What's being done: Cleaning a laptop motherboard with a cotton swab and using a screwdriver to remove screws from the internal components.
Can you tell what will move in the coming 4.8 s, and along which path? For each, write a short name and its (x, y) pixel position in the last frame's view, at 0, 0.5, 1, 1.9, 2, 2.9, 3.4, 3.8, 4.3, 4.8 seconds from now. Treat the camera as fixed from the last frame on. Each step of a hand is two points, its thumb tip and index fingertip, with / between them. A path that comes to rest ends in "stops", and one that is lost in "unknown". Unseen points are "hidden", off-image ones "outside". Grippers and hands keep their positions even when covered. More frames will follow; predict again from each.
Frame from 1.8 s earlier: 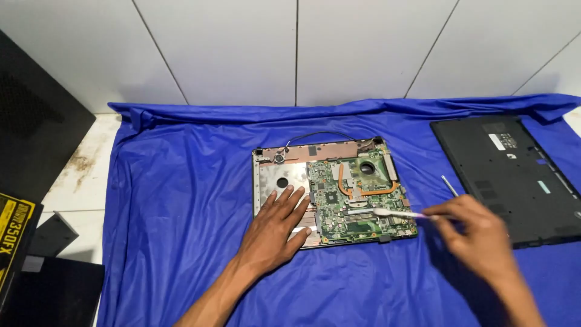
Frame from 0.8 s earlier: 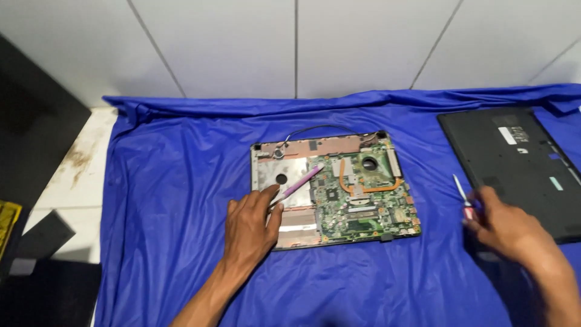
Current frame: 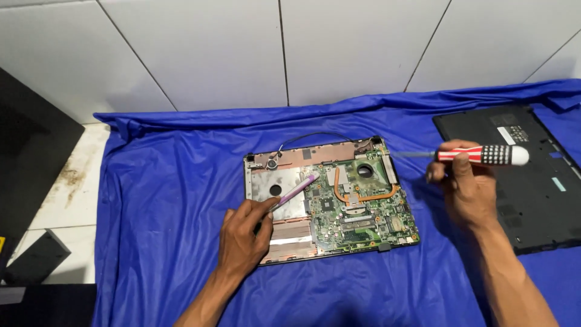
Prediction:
stars-and-stripes screwdriver: (458, 155) (432, 167) (423, 171) (406, 144) (404, 144) (383, 154) (383, 156) (341, 163) (311, 158) (355, 127)
left hand: (267, 215)/(277, 198) (272, 215)/(277, 198) (244, 204)/(239, 187) (256, 198)/(252, 183) stops
right hand: (460, 156)/(444, 148) (450, 152)/(419, 154) (439, 152)/(413, 164) (414, 139)/(422, 116) (413, 146)/(436, 115) (388, 161)/(412, 131) (387, 166)/(414, 136) (392, 172)/(393, 138) (334, 184)/(335, 180) (380, 155)/(372, 148)

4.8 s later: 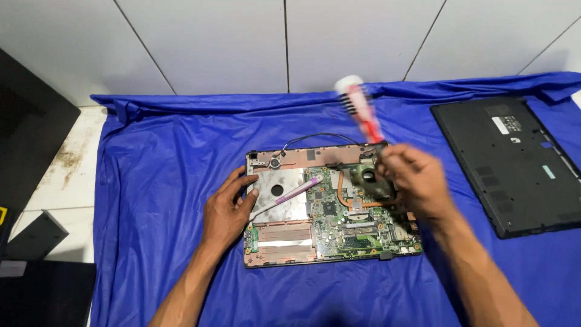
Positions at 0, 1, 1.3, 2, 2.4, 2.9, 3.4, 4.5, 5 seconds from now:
stars-and-stripes screwdriver: (372, 134) (424, 284) (451, 242) (429, 167) (412, 180) (412, 181) (413, 182) (408, 188) (408, 183)
right hand: (388, 158)/(380, 150) (423, 316)/(441, 290) (476, 266)/(470, 227) (451, 155)/(469, 132) (423, 176)/(454, 139) (420, 177)/(453, 140) (420, 180)/(453, 142) (441, 182)/(439, 156) (426, 186)/(434, 168)

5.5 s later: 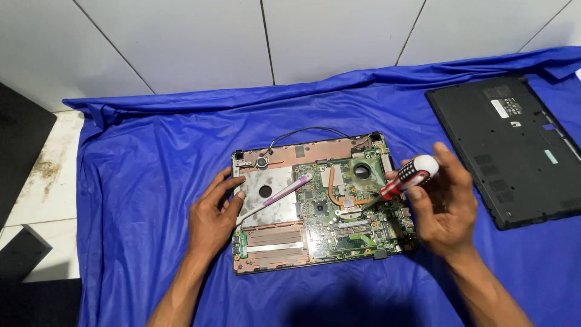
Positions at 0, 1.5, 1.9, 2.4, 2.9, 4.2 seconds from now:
stars-and-stripes screwdriver: (397, 185) (382, 155) (382, 155) (381, 158) stops
right hand: (414, 189)/(438, 152) (397, 145)/(422, 110) (396, 147)/(421, 112) (403, 146)/(412, 116) (401, 148)/(406, 117) (397, 157)/(407, 117)

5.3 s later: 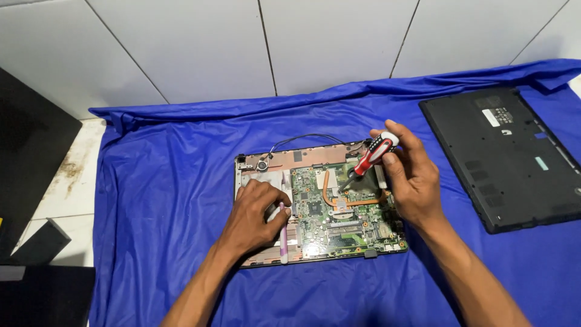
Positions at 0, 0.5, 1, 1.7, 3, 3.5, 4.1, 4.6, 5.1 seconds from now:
stars-and-stripes screwdriver: (367, 163) (375, 161) (367, 161) (365, 163) (364, 164) (364, 168) (356, 167) (357, 181) (330, 202)
left hand: (286, 212)/(287, 205) (285, 216)/(285, 210) (285, 216)/(285, 213) (286, 217)/(284, 213) (287, 216)/(287, 212) (286, 217)/(286, 211) (286, 217)/(286, 212) (287, 215)/(285, 211) (323, 233)/(315, 191)
right hand: (387, 154)/(388, 125) (396, 148)/(406, 115) (388, 151)/(400, 120) (386, 155)/(397, 124) (379, 164)/(381, 129) (377, 166)/(391, 134) (376, 163)/(386, 138) (374, 168)/(378, 139) (324, 215)/(348, 186)

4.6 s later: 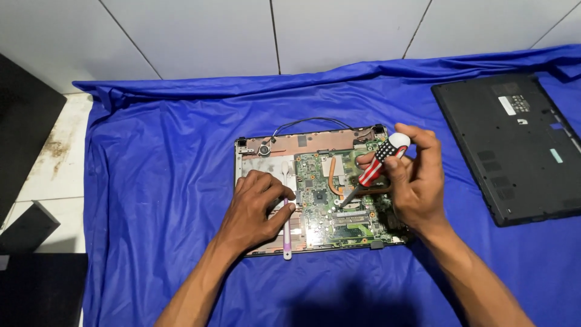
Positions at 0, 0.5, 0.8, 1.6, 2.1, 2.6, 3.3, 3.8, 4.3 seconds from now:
purple and white toothbrush: (287, 213) (285, 222) (282, 229) stops
stars-and-stripes screwdriver: (371, 173) (343, 195) (292, 191) (294, 193) (294, 193) (297, 193) (296, 187) (304, 177) (305, 178)
left hand: (292, 206)/(291, 201) (334, 227)/(327, 183) (294, 197)/(284, 178) (298, 203)/(284, 180) (297, 201)/(284, 179) (300, 202)/(288, 177) (285, 187)/(272, 152) (292, 174)/(276, 139) (294, 176)/(281, 144)
right hand: (392, 159)/(396, 128) (335, 209)/(363, 179) (347, 175)/(354, 166) (384, 146)/(380, 137) stops

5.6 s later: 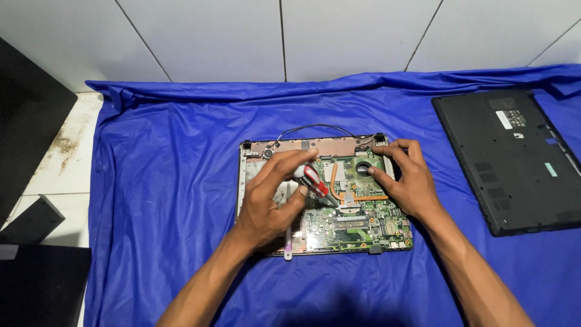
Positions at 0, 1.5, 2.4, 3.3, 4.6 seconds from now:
stars-and-stripes screwdriver: (318, 186) (334, 182) (341, 184) (336, 183) (344, 172)
left hand: (302, 186)/(311, 149) (327, 171)/(337, 146) (342, 172)/(350, 165) (350, 178)/(341, 147) (361, 176)/(361, 145)

